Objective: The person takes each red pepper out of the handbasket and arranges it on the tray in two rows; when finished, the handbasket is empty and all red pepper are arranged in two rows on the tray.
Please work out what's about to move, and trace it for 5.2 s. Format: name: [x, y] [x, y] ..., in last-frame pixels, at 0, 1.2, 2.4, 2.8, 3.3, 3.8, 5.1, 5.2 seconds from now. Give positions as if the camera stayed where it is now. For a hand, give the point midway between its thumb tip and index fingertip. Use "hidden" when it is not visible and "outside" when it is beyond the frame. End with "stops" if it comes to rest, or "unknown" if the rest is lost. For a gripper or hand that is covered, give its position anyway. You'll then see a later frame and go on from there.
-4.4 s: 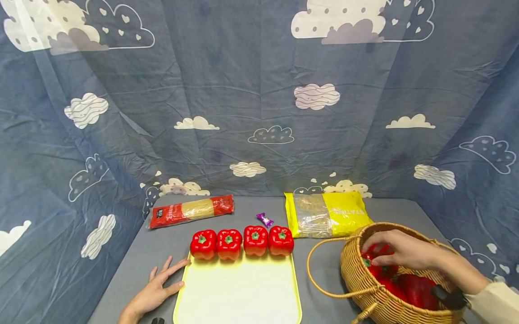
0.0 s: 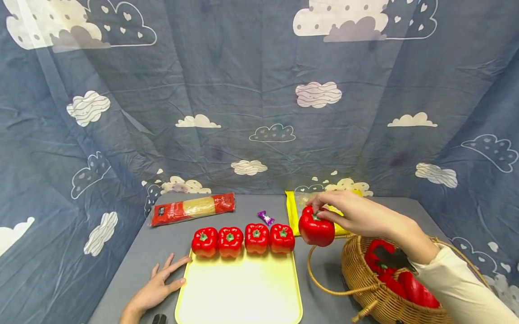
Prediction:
red bell pepper: [316, 227] [239, 243] [202, 264] [197, 267] stops
right hand: [322, 217] [245, 231] [210, 253] [207, 256] [205, 257] [205, 259] [208, 259] [211, 259]

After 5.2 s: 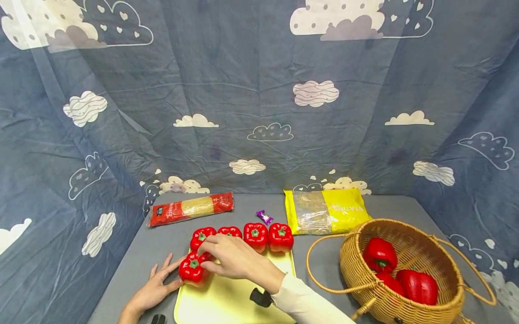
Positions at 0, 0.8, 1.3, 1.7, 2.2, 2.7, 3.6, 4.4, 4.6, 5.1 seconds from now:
right hand: [209, 259] [252, 251] [293, 247] [330, 241] [372, 230] [382, 234] [378, 250] [379, 253] [380, 253] [383, 250]

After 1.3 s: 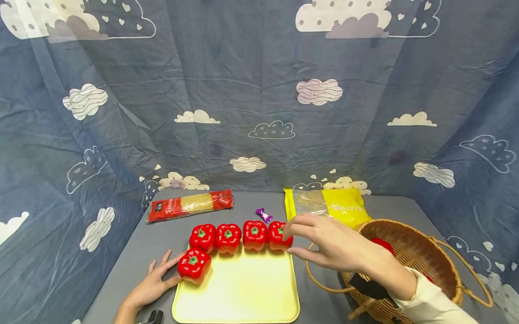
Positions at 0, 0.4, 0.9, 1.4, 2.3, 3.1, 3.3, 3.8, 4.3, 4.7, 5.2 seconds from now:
right hand: [294, 246] [331, 241] [373, 231] [382, 235] [377, 251] [378, 253] [379, 254] [382, 251] [384, 252] [391, 250] [387, 238]

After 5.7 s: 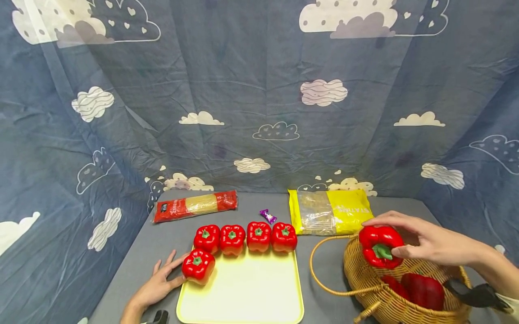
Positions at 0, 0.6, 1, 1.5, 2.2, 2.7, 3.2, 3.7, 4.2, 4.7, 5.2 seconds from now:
red bell pepper: [382, 247] [362, 253] [338, 265] [310, 268] [278, 270] [252, 274] [243, 269] [238, 269] [233, 270] stops
right hand: [384, 235] [368, 237] [345, 246] [319, 247] [285, 258] [257, 272] [247, 267] [242, 268] [237, 269] stops

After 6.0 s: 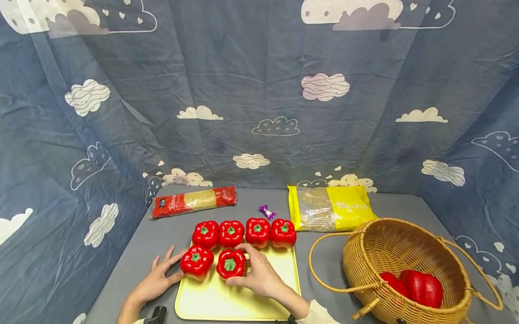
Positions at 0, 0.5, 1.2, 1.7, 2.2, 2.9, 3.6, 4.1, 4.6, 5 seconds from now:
right hand: [238, 263] [240, 261] [241, 259] [245, 261] [262, 267] [369, 245] [401, 264] unknown

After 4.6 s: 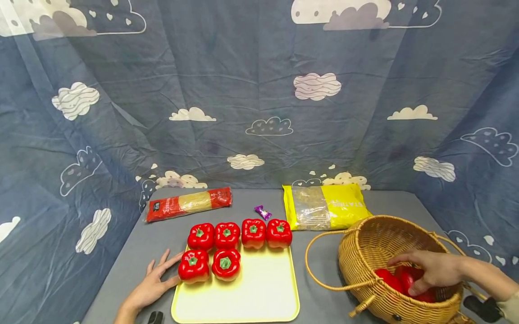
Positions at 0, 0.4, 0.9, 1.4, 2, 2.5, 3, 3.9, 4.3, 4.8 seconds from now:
red bell pepper: [416, 283] [415, 284] [413, 283] [409, 282] [409, 281] [410, 283] [408, 279] [401, 260] [395, 246] [384, 234]
right hand: [404, 275] [401, 273] [403, 276] [405, 280] [403, 276] [403, 279] [403, 276] [395, 252] [388, 239] [378, 228]

